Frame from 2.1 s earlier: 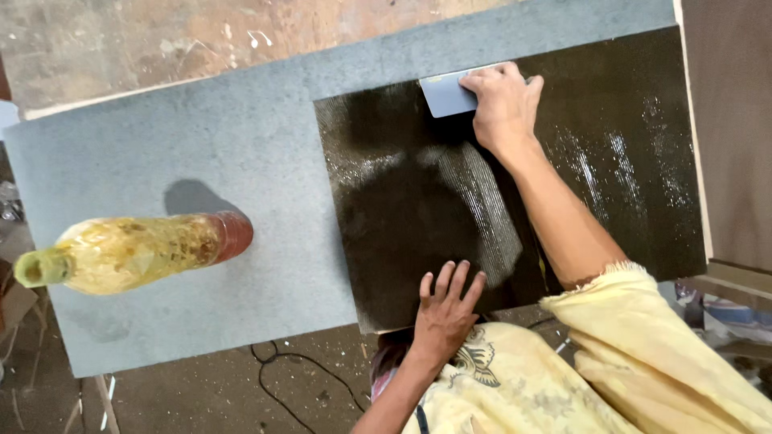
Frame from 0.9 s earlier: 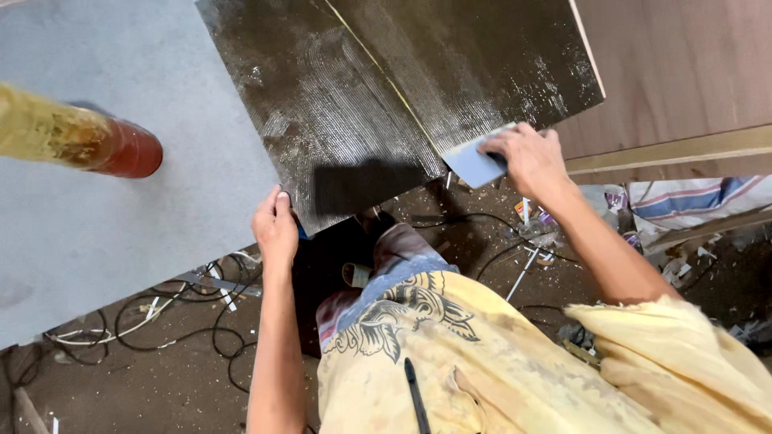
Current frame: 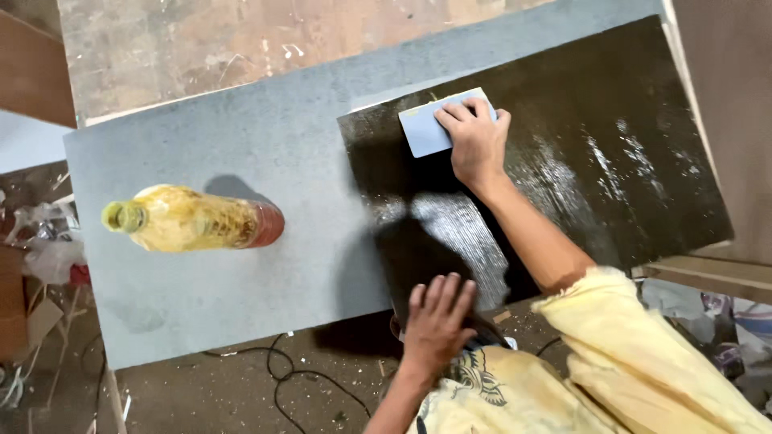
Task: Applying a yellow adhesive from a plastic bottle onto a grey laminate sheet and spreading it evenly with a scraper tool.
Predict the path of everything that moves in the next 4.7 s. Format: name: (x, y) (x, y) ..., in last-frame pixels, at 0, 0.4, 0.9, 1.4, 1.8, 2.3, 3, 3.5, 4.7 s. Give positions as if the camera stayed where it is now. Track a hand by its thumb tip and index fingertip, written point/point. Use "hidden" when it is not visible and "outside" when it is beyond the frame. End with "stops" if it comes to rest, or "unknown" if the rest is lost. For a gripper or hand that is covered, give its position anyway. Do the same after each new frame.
blue-grey scraper: (443, 123) (429, 112) (430, 107) (432, 107) (433, 114) (509, 247) (629, 277) (545, 204) (401, 120)
dark glossy laminate sheet: (531, 169) (527, 167) (525, 164) (523, 169) (523, 167) (513, 176) (516, 167) (524, 180) (528, 176)
left hand: (474, 332)/(466, 280) (460, 317)/(463, 273) (469, 319)/(463, 273) (467, 316)/(462, 271) (468, 311)/(453, 266) (460, 305)/(450, 263) (353, 211)/(354, 205) (381, 220)/(376, 210) (382, 234)/(386, 241)
right hand: (455, 127)/(439, 116) (441, 116)/(423, 102) (449, 111)/(427, 99) (450, 108)/(430, 99) (456, 113)/(441, 115) (531, 244)/(511, 242) (615, 301)/(661, 341) (544, 232)/(534, 197) (428, 122)/(404, 120)

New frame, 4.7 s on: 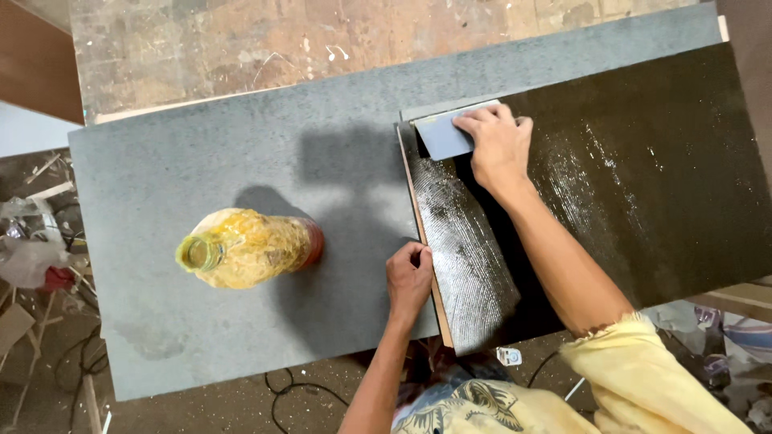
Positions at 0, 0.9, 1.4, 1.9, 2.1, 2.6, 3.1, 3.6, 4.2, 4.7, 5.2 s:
blue-grey scraper: (454, 131) (483, 191) (558, 339) (571, 251) (477, 185) (433, 162) (431, 146) (425, 209) (416, 231) (487, 226) (413, 285)
dark glossy laminate sheet: (597, 199) (592, 208) (577, 211) (589, 200) (601, 218) (582, 208) (583, 226) (576, 213) (545, 227) (583, 229) (583, 229)
left hand: (428, 252)/(432, 259) (426, 254)/(429, 260) (417, 237)/(415, 245) (424, 231)/(429, 234) (425, 241)/(431, 243) (431, 253)/(432, 258) (433, 259)/(433, 264) (424, 297)/(430, 300) (440, 319)/(441, 318) (454, 346)/(468, 349) (444, 344)/(455, 348)
right hand: (484, 135)/(457, 131) (510, 182)/(496, 192) (584, 332)/(561, 329) (589, 297)/(570, 248) (506, 200)/(471, 173) (465, 167)/(436, 151) (453, 156)/(430, 143) (455, 230)/(432, 208) (438, 243)/(436, 247) (515, 257)/(494, 238) (436, 298)/(429, 296)

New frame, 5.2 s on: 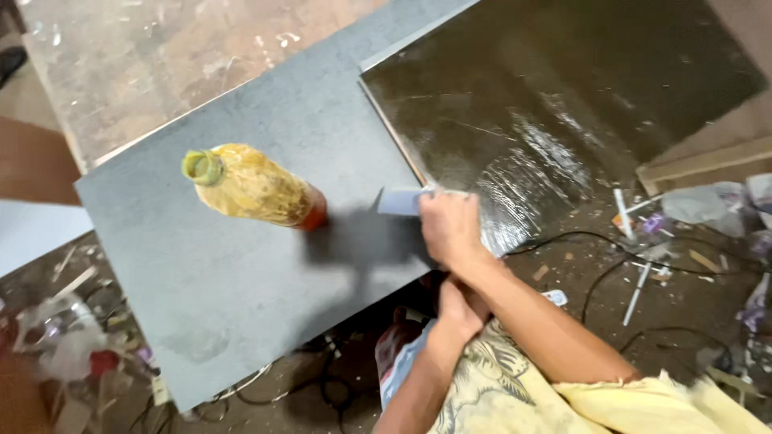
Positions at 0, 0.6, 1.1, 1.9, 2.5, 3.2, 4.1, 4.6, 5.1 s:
blue-grey scraper: (413, 201) (450, 212) (514, 227) (521, 217) (480, 178) (537, 255) (627, 257) outside outside
plastic bottle of yellow adhesive: (256, 187) (256, 187) (256, 187) (256, 187) (256, 187) (256, 187) (386, 224) (551, 336) (520, 326)
left hand: (469, 269)/(481, 269) (477, 281)/(473, 293) (473, 298)/(478, 282) (431, 275)/(440, 271) (435, 256)/(449, 255) (377, 337)/(385, 339) (408, 257)/(338, 173) (506, 376)/(542, 257) (494, 365)/(497, 239)
right hand: (438, 205)/(432, 208) (485, 228)/(467, 213) (560, 245)/(520, 232) (549, 204)/(526, 208) (517, 181)/(486, 180) (587, 236)/(548, 243) (599, 278)/(626, 259) outside outside

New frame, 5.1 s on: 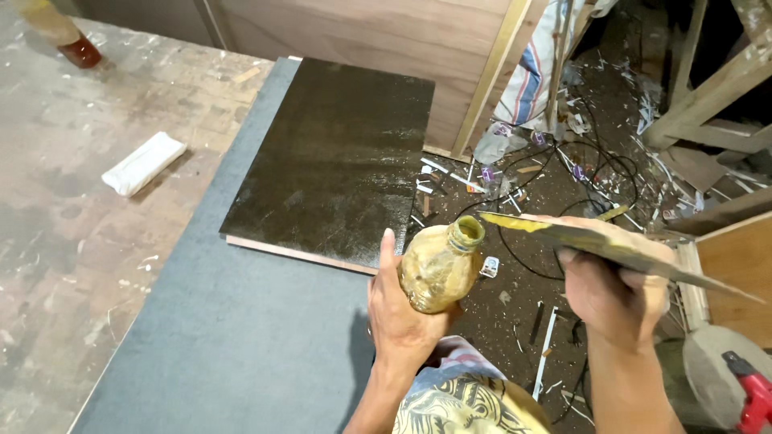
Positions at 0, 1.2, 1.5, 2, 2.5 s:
blue-grey scraper: (603, 247) (466, 251) (481, 253) (455, 276) (433, 191)
plastic bottle of yellow adhesive: (439, 266) (388, 274) (400, 273) (348, 301) (202, 395)
left hand: (451, 300)/(383, 235) (415, 303)/(330, 256) (433, 293)/(342, 253) (387, 314)/(285, 283) (240, 361)/outside
right hand: (577, 255)/(585, 243) (465, 247)/(446, 237) (480, 242)/(460, 226) (464, 276)/(438, 269) (449, 210)/(437, 188)

